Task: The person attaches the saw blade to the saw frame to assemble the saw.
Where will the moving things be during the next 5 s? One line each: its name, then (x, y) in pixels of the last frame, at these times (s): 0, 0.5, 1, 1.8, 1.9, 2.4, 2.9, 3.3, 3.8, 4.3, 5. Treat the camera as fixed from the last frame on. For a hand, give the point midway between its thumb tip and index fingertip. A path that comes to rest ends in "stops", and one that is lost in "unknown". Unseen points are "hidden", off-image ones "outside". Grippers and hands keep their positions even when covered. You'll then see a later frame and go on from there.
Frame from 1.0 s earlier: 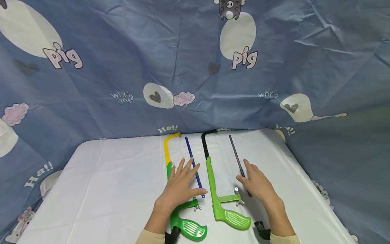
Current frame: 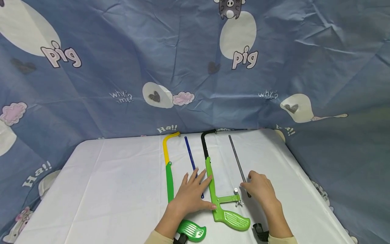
gray metal saw blade: (239, 163) (234, 162) (233, 163) (232, 166) (231, 166) (228, 166) (228, 164) (225, 161) (212, 160) (208, 161) (206, 160)
right hand: (241, 182) (242, 189) (243, 190) (242, 190) (242, 190) (242, 189) (242, 181) (238, 174) (231, 173) stops

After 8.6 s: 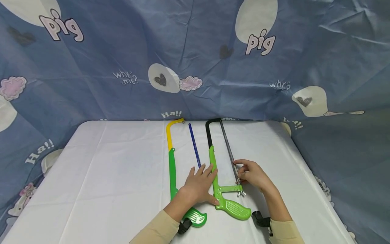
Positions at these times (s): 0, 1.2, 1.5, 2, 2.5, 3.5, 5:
right hand: (232, 169) (231, 169) (231, 169) (232, 169) (232, 170) (232, 170) (235, 176)

